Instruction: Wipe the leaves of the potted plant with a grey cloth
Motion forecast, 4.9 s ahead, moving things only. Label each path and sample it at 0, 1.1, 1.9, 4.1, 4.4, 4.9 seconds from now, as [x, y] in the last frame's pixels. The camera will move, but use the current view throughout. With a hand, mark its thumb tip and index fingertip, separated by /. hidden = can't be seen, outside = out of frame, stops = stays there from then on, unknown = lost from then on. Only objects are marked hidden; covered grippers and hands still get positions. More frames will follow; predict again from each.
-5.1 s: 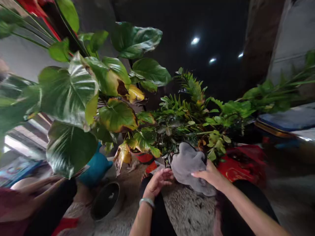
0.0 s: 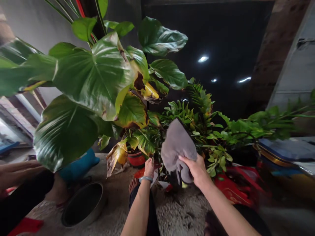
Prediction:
grey cloth: [178, 149] [200, 152] [194, 179] [173, 161] [182, 187] [195, 187]
left hand: [155, 153]/[156, 158] [148, 154]/[149, 156] [153, 158]/[148, 164] [154, 158]/[153, 161] stops
right hand: [179, 158]/[182, 155] [203, 155]/[204, 154] [194, 173]/[192, 172] [177, 164]/[180, 157] [184, 182]/[186, 178] [196, 179]/[197, 179]

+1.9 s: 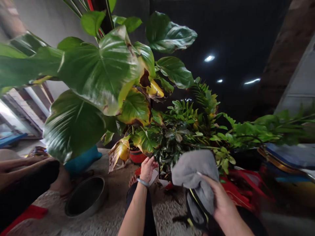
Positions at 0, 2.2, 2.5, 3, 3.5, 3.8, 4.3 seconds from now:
grey cloth: [196, 179] [176, 160] [183, 186] [197, 187] [198, 179] [197, 141] [197, 139]
right hand: [197, 173]/[194, 172] [180, 163]/[183, 157] [186, 181]/[187, 178] [198, 179]/[199, 180] [198, 170]/[198, 172] [199, 147]/[200, 145] [199, 144]/[198, 142]

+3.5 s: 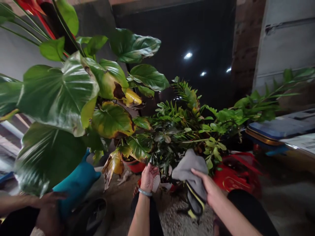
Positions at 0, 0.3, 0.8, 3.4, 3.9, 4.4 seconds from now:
grey cloth: [191, 175] [183, 138] [182, 137] [160, 179] [159, 184] hidden
right hand: [189, 166]/[190, 167] [185, 144]/[187, 142] [183, 141]/[183, 139] [162, 176]/[162, 173] [166, 179]/[165, 174] unknown

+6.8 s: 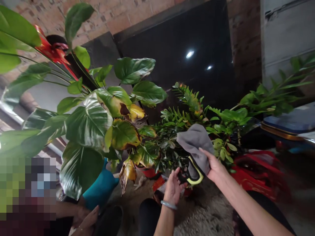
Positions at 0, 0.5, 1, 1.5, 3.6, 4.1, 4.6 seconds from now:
grey cloth: [196, 146] [190, 142] [195, 149] [211, 195] [162, 147] [175, 152] [173, 156]
right hand: [195, 150]/[196, 149] [192, 148]/[193, 147] [196, 153]/[197, 150] [210, 192]/[209, 192] [167, 156]/[168, 154] [180, 156]/[181, 154] [178, 160]/[179, 156]

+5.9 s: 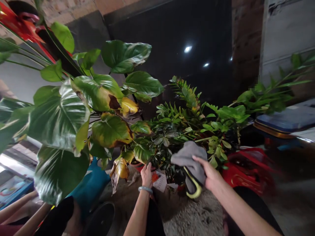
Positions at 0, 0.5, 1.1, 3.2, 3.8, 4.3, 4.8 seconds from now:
grey cloth: [190, 162] [196, 162] [191, 170] [158, 172] [171, 189] [176, 188] [191, 169]
right hand: [191, 157]/[192, 157] [196, 157]/[197, 157] [189, 166]/[191, 166] [160, 177]/[160, 174] [169, 189]/[169, 182] [175, 187]/[176, 181] [191, 167]/[194, 165]

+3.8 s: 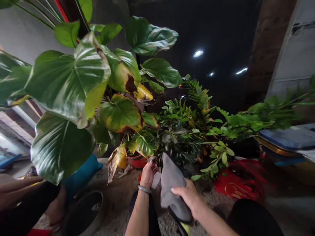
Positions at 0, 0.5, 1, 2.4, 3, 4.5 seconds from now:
grey cloth: [173, 186] [179, 186] [196, 169] [205, 150] [206, 147] [202, 190]
left hand: [152, 157]/[154, 160] [152, 158]/[152, 162] [155, 157]/[153, 160] [173, 168]/[172, 165] [172, 167]/[172, 166] [170, 168]/[173, 167]
right hand: [172, 186]/[171, 178] [179, 185]/[179, 179] [198, 167]/[200, 166] [206, 149]/[206, 147] [207, 149]/[208, 147] [204, 182]/[205, 183]

